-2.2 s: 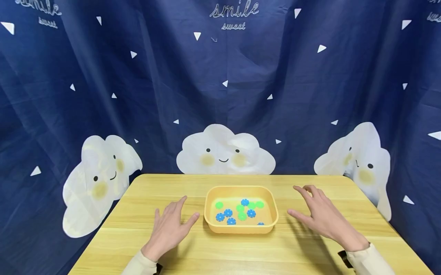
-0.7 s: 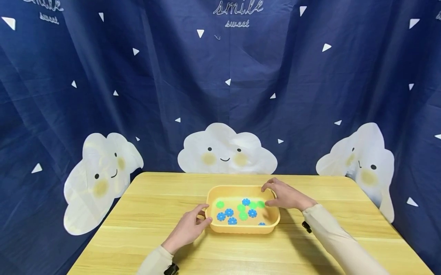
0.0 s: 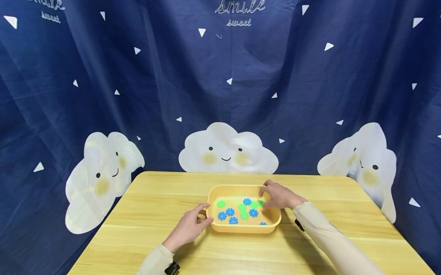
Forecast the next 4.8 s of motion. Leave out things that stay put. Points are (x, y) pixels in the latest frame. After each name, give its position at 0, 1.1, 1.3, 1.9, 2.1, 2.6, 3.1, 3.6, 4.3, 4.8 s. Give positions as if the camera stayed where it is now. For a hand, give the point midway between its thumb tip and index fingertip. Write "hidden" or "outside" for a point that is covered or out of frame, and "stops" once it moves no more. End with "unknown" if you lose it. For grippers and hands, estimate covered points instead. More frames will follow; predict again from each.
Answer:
green plastic snowflake disc: (262, 204) (262, 205) (262, 205) (261, 205) (260, 205) (260, 201) (260, 197) (259, 195) (255, 197) (251, 201)
right hand: (262, 204) (263, 208) (263, 209) (262, 208) (261, 207) (260, 204) (259, 200) (257, 198) (254, 200) (249, 203)

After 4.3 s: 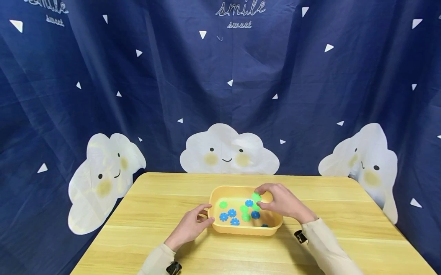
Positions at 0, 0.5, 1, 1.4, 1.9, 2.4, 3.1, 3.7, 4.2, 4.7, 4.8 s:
green plastic snowflake disc: (256, 198) (252, 202) (250, 203) (247, 207) (243, 211) (238, 214) (231, 220) (225, 227) (218, 235) (217, 239) (217, 241)
right hand: (255, 200) (250, 204) (248, 206) (245, 209) (240, 214) (236, 217) (230, 224) (224, 230) (216, 238) (215, 243) (214, 244)

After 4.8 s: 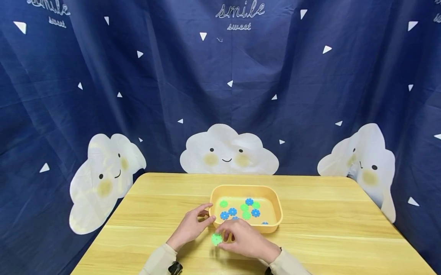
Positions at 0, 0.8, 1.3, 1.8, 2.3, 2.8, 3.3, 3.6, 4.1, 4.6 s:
right hand: (215, 243) (217, 247) (216, 250) (216, 249) (215, 251) (216, 251) (218, 245) (222, 235) (236, 214) (247, 202)

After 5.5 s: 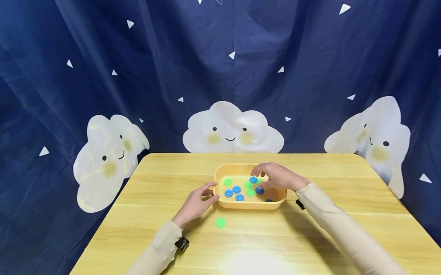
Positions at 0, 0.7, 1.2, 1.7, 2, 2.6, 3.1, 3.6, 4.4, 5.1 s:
green plastic snowflake disc: (251, 193) (251, 193) (251, 193) (251, 193) (251, 194) (248, 190) (248, 182) (249, 182) (252, 189) (248, 199)
right hand: (254, 183) (252, 192) (251, 194) (252, 195) (252, 196) (250, 193) (248, 184) (249, 185) (251, 193) (249, 201)

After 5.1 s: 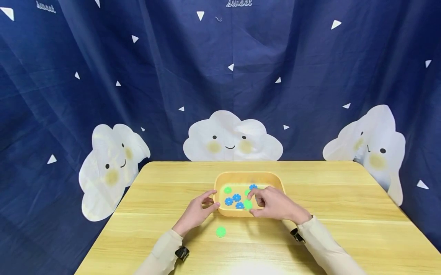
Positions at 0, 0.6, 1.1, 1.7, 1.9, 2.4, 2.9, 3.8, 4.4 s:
green plastic snowflake disc: (248, 205) (243, 213) (241, 216) (237, 220) (236, 222) (235, 226) (234, 229) (233, 231) (234, 232)
right hand: (249, 208) (245, 217) (246, 222) (239, 225) (238, 228) (234, 228) (234, 232) (235, 236) (236, 237)

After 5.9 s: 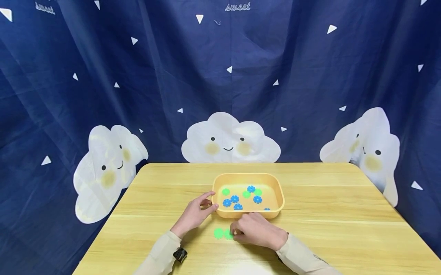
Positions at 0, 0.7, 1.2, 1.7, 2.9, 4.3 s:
right hand: (232, 239) (234, 232) (240, 222) (247, 211) (264, 179) (258, 193)

